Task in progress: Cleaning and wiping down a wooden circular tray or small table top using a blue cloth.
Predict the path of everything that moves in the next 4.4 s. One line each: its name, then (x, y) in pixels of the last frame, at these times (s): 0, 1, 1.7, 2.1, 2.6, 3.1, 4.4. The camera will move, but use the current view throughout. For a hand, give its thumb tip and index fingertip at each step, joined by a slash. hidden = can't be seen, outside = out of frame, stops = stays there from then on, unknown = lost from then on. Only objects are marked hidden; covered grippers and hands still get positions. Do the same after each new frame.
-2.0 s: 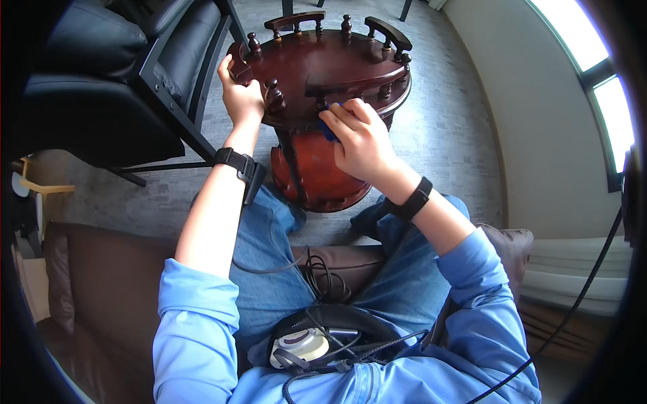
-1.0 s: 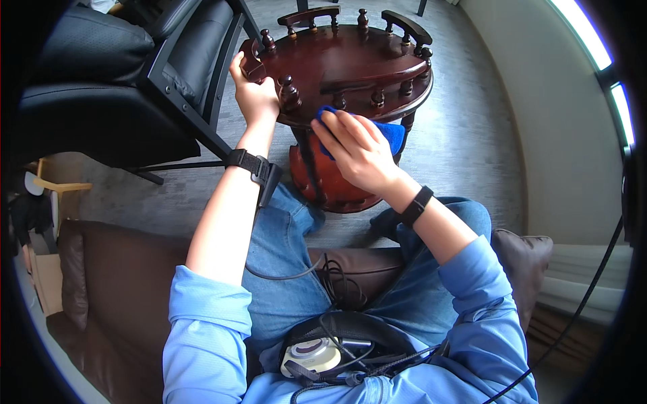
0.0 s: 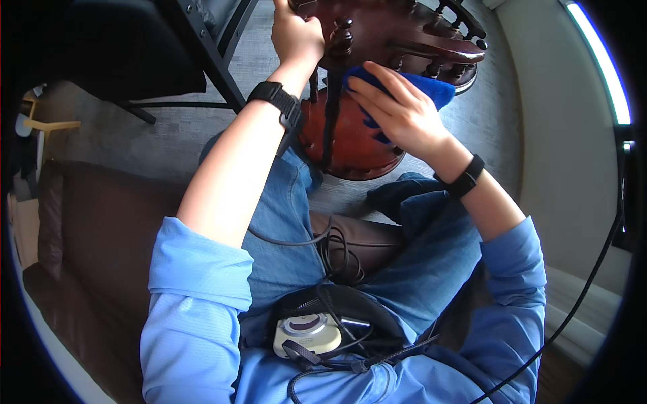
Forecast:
blue cloth: (414, 91) (416, 89) (405, 89) (382, 99) (424, 148) (432, 124) (456, 124)
left hand: (311, 13)/outside (309, 13)/outside (311, 15)/outside (310, 15)/outside (309, 14)/outside (304, 19)/outside (299, 23)/outside
right hand: (372, 107)/(359, 90) (380, 112)/(364, 89) (375, 106)/(360, 89) (379, 108)/(362, 91) (449, 120)/(446, 93) (435, 121)/(449, 97) (426, 121)/(433, 101)

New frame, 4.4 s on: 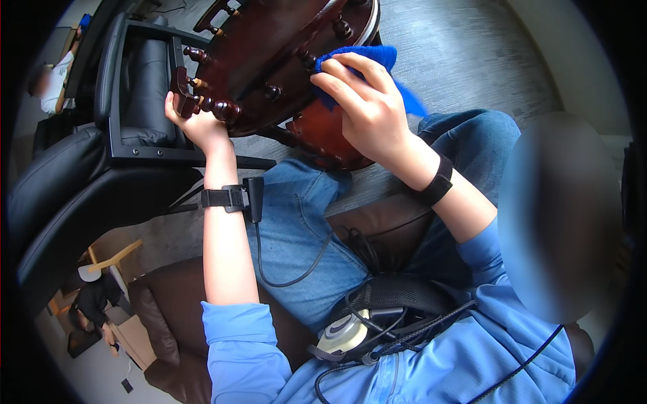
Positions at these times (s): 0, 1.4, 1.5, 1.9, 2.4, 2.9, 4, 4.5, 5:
blue cloth: (372, 67) (369, 27) (367, 31) (377, 44) (368, 62) (346, 50) (369, 33) (366, 31) (330, 47)
left hand: (204, 94)/(169, 93) (196, 97)/(171, 93) (192, 98)/(169, 95) (182, 95)/(171, 91) (187, 92)/(169, 89) (192, 92)/(169, 90) (201, 92)/(171, 89) (195, 89)/(188, 79) (185, 92)/(183, 78)
right hand: (343, 89)/(324, 71) (378, 28)/(359, 15) (370, 38)/(351, 19) (359, 73)/(341, 47) (337, 105)/(309, 86) (310, 111)/(281, 92) (338, 75)/(315, 65) (356, 56)/(324, 49) (297, 62)/(302, 45)

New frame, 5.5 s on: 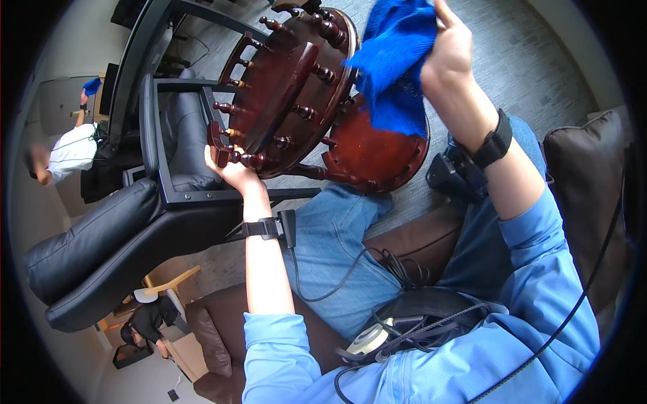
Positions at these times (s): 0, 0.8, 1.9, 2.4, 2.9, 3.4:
blue cloth: (394, 63) (339, 90) (324, 78) (341, 71) (340, 62) (362, 46)
left hand: (225, 142)/(212, 139) (238, 142)/(218, 141) (245, 141)/(220, 138) (243, 148)/(214, 145) (234, 143)/(220, 142) (258, 141)/(222, 139)
right hand: outside/(384, 7) (294, 40)/(304, 32) (314, 100)/(296, 74) (323, 94)/(298, 37) (336, 77)/(310, 43) (364, 62)/(350, 30)

